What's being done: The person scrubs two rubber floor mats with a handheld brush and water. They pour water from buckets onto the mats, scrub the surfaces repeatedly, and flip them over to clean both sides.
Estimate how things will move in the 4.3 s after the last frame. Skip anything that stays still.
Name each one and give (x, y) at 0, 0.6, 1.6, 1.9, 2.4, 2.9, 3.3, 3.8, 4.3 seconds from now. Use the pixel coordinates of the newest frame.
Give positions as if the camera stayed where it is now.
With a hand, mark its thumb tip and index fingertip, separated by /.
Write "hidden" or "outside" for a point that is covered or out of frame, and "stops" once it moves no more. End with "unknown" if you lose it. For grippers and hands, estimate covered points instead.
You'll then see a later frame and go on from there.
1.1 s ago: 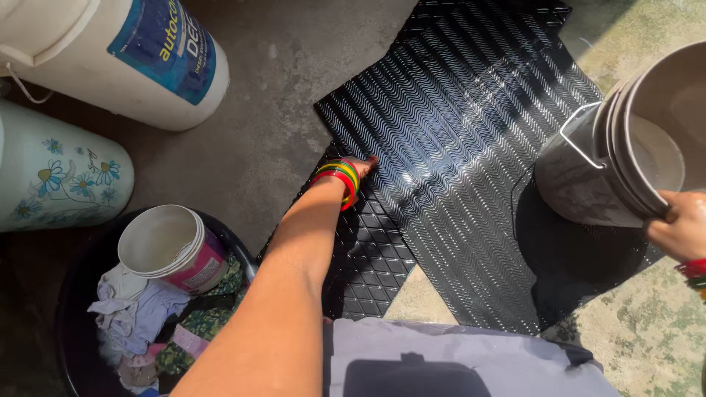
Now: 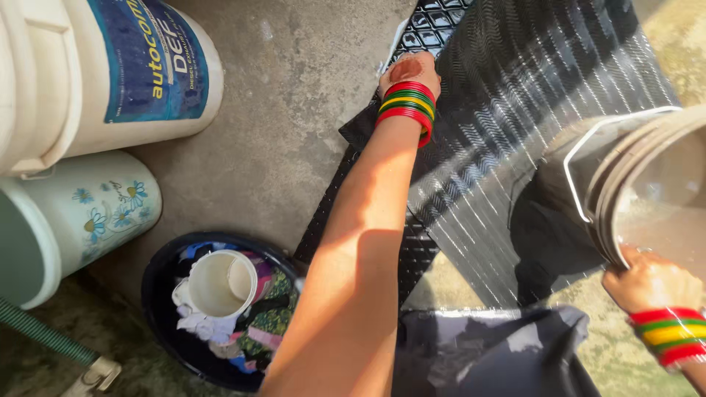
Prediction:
black wavy-ribbed rubber mat: (513, 138) (563, 171) (486, 326) (480, 295) (439, 365) (406, 342) (361, 370) outside outside
grey bucket with metal handle: (640, 193) outside outside outside outside outside outside outside outside
left hand: (430, 81)/(412, 60) (439, 262)/(438, 243) (403, 363)/(402, 345) (413, 323)/(408, 303) (350, 396)/(347, 361) outside/(332, 393) outside outside outside
right hand: (608, 270)/(614, 256) outside/(705, 376) outside outside outside outside outside outside outside

